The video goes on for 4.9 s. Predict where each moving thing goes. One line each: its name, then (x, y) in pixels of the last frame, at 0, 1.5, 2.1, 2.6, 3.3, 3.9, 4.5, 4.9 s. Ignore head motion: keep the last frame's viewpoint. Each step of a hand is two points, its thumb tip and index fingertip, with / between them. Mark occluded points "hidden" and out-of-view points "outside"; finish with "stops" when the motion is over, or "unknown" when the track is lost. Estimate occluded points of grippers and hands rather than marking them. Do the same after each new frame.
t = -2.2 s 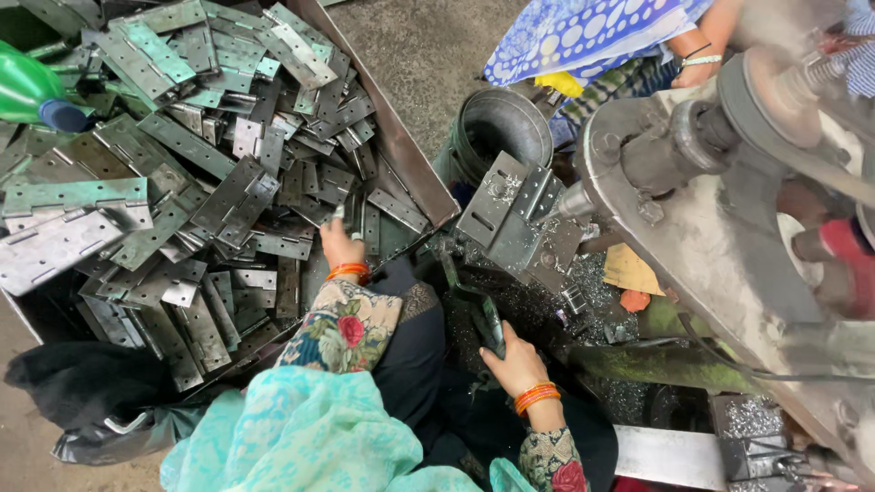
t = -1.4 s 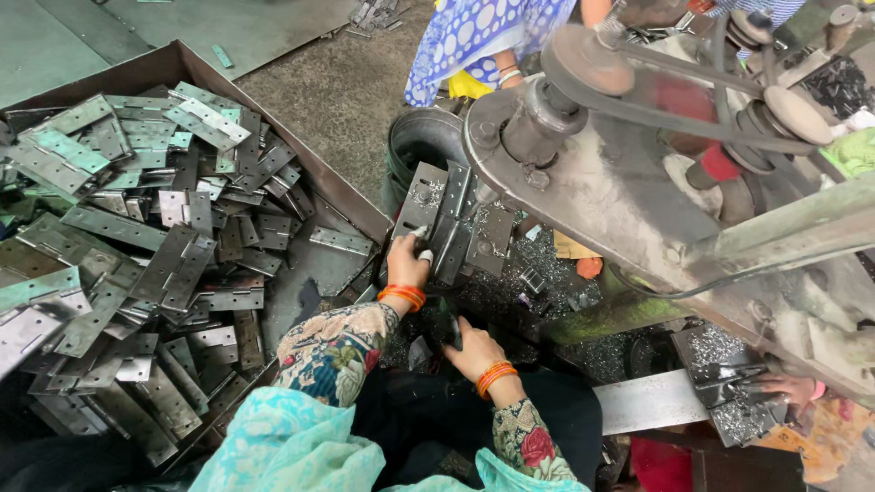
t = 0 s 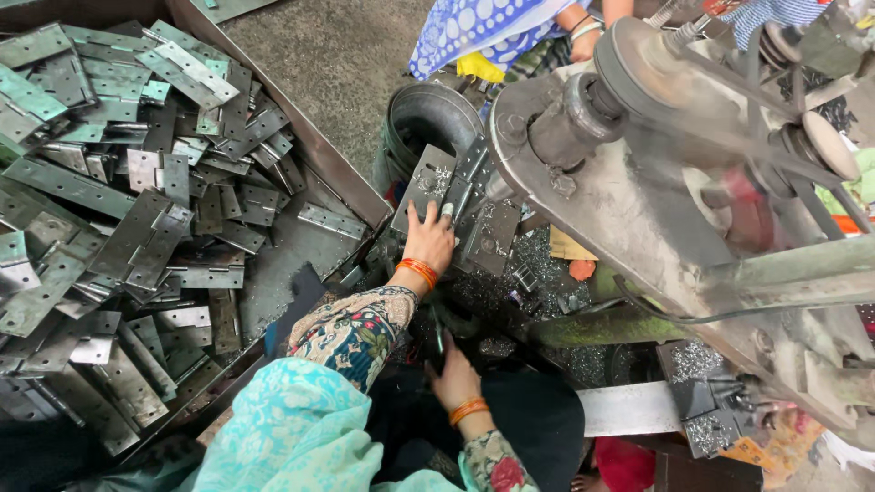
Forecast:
dark metal lever handle: (435, 342) (436, 337) (446, 323) (455, 319) (449, 316) (434, 339) (431, 340) (448, 325)
steel hinge: (462, 195) (471, 179) (440, 236) (450, 246) (453, 228) (459, 216) (460, 198) (464, 193)
left hand: (449, 238)/(444, 231) (455, 218)/(453, 208) (433, 270)/(427, 261) (436, 252)/(441, 241) (445, 265)/(437, 246) (440, 261)/(441, 240) (448, 235)/(444, 225) (448, 230)/(450, 222)
right hand: (428, 362)/(450, 327) (424, 364)/(445, 336) (439, 339)/(453, 313) (460, 319)/(475, 292) (452, 279)/(453, 254) (424, 364)/(449, 329) (423, 360)/(449, 329) (441, 345)/(457, 315)

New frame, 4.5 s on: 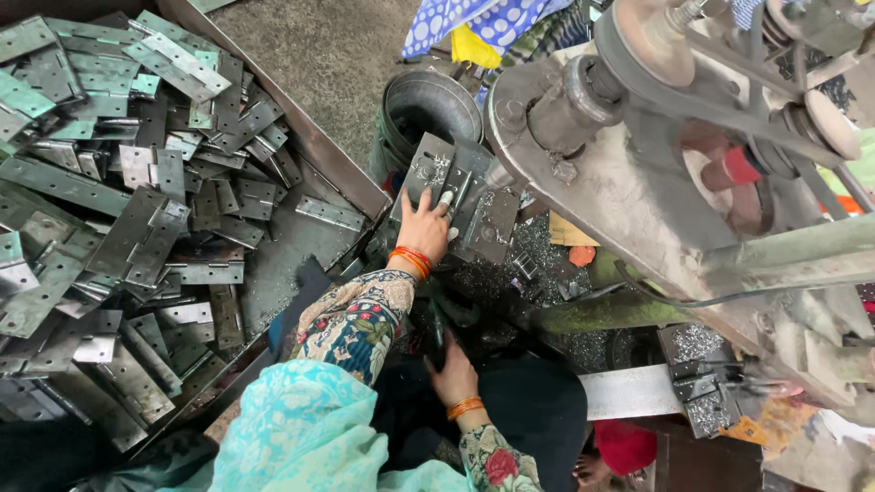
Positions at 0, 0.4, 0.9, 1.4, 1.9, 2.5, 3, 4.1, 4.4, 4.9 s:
dark metal lever handle: (433, 336) (450, 322) (435, 337) (433, 338) (446, 310) (444, 313) (444, 315) (443, 316) (468, 312) hidden
steel hinge: (462, 194) (466, 189) (466, 190) (468, 175) (471, 187) stops
steel hinge: (330, 213) (330, 213) (330, 213) (330, 213) (337, 217) (344, 240) (343, 245) (323, 232) (446, 244) (448, 262)
left hand: (450, 232)/(445, 221) (450, 226)/(452, 218) (460, 236)/(454, 221) (463, 221)/(454, 207) (335, 213)/(336, 211) (331, 262)/(328, 239) (325, 272)/(321, 242) (313, 241)/(301, 230) (398, 231)/(405, 218) (423, 232)/(432, 204)
right hand: (426, 356)/(451, 325) (443, 341)/(458, 311) (428, 357)/(450, 325) (426, 358)/(446, 327) (446, 335)/(459, 309) (443, 339)/(462, 306) (444, 341)/(459, 309) (439, 339)/(459, 307) (502, 273)/(485, 253) (462, 290)/(444, 287)

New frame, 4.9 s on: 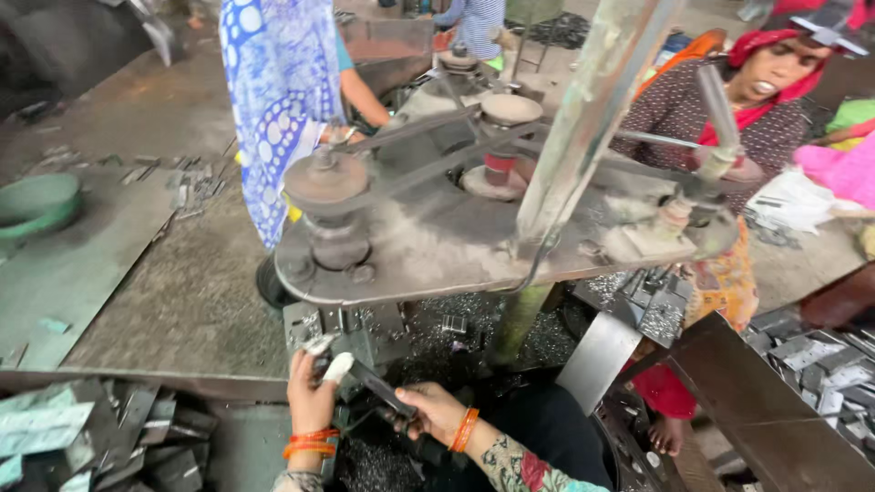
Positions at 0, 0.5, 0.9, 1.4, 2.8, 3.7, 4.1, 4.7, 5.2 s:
dark metal lever handle: (391, 432) (391, 432) (391, 432) (391, 432) (391, 432) (391, 432) (391, 432) (396, 454) (381, 428)
steel hinge: (369, 383) (351, 379) (348, 378) (345, 381) (351, 372) (354, 366) (350, 349) (345, 339) (347, 335)
left hand: (339, 372)/(328, 346) (352, 402)/(340, 378) (355, 399)/(335, 373) (338, 400)/(324, 379) (371, 378)/(341, 362) (352, 379)/(328, 363) (365, 404)/(359, 370) (348, 380)/(351, 360) (344, 357)/(340, 355)
right hand: (402, 392)/(390, 399) (379, 402)/(370, 396) (378, 403)/(367, 394) (372, 406)/(365, 391) (384, 407)/(378, 382) (387, 391)/(374, 384) (399, 421)/(397, 379) (417, 490)/(417, 436) (403, 448)/(408, 406)

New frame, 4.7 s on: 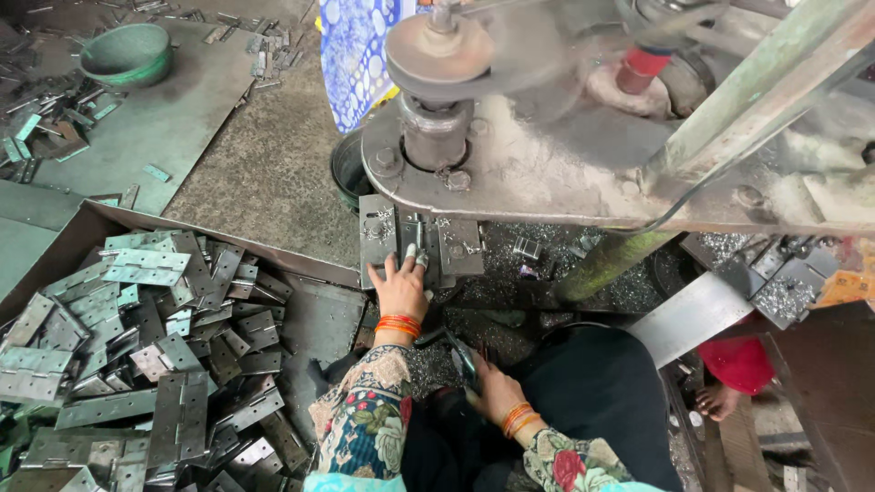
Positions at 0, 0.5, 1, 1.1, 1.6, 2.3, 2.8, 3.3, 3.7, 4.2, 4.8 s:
dark metal lever handle: (462, 361) (455, 334) (464, 355) (465, 355) (462, 351) (462, 343) (459, 333) (463, 355) (461, 330) (458, 323) (475, 332)
steel hinge: (417, 243) (419, 239) (419, 235) (421, 236) (418, 227) (419, 220) (418, 220) (416, 221) (417, 220) (422, 249) (450, 261)
left hand: (414, 283)/(419, 265) (412, 261)/(408, 258) (419, 280)/(415, 269) (414, 277)/(415, 269) (416, 262)/(413, 258) (421, 243)/(417, 239) (418, 259)/(415, 248) (410, 242)/(407, 233) (424, 251)/(413, 247) (417, 289)/(414, 279) (422, 265)/(412, 256)
right hand: (467, 395)/(473, 347) (461, 356)/(469, 319) (468, 385)/(475, 340) (469, 380)/(475, 334) (468, 382)/(473, 337) (467, 373)/(471, 332) (463, 361)/(469, 325) (466, 376)/(472, 337) (466, 360)/(474, 329) (463, 354)/(471, 322) (475, 276)/(486, 246)

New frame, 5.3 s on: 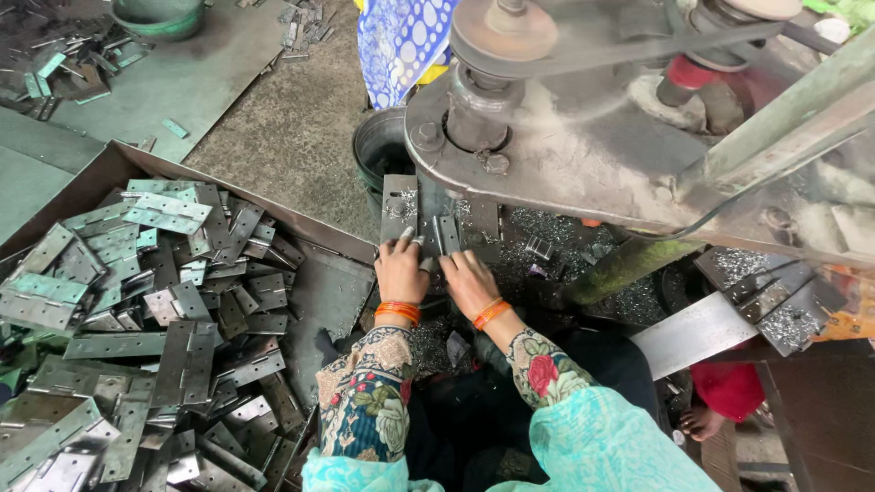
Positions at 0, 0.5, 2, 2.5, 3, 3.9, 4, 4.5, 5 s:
steel hinge: (440, 239) (438, 246) (437, 223) (439, 211) (441, 211) (444, 210) (444, 221) (442, 217) (445, 213)
left hand: (424, 264)/(418, 240) (435, 291)/(428, 271) (429, 256)/(427, 249) (433, 258)/(433, 249) (435, 249)/(435, 241) (442, 250)/(440, 248) (445, 262)/(442, 262) (442, 255)/(441, 255) (442, 242)/(440, 240)
right hand: (452, 277)/(441, 256) (467, 351)/(474, 305) (468, 361)/(479, 319) (469, 371)/(480, 333) (473, 371)/(479, 321) (471, 350)/(480, 308) stops

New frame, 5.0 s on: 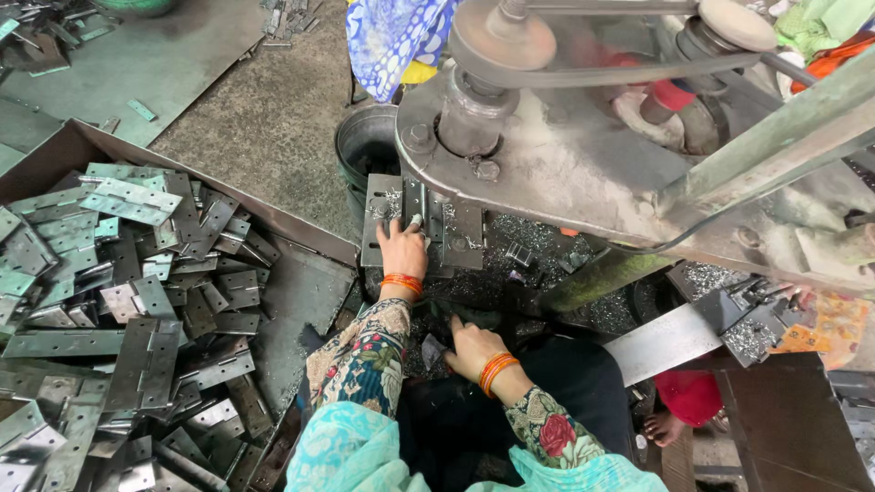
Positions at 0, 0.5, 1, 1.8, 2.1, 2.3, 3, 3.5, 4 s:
dark metal lever handle: (446, 324) (448, 337) (454, 341) (446, 328) (449, 337) (450, 337) (452, 341) (455, 344) (456, 324)
right hand: (449, 356)/(458, 312) (450, 364)/(460, 324) (453, 363)/(465, 326) (450, 358)/(460, 316) (450, 370)/(463, 323) (450, 367)/(462, 327) (454, 374)/(463, 331) (455, 368)/(467, 329) (463, 349)/(467, 310)

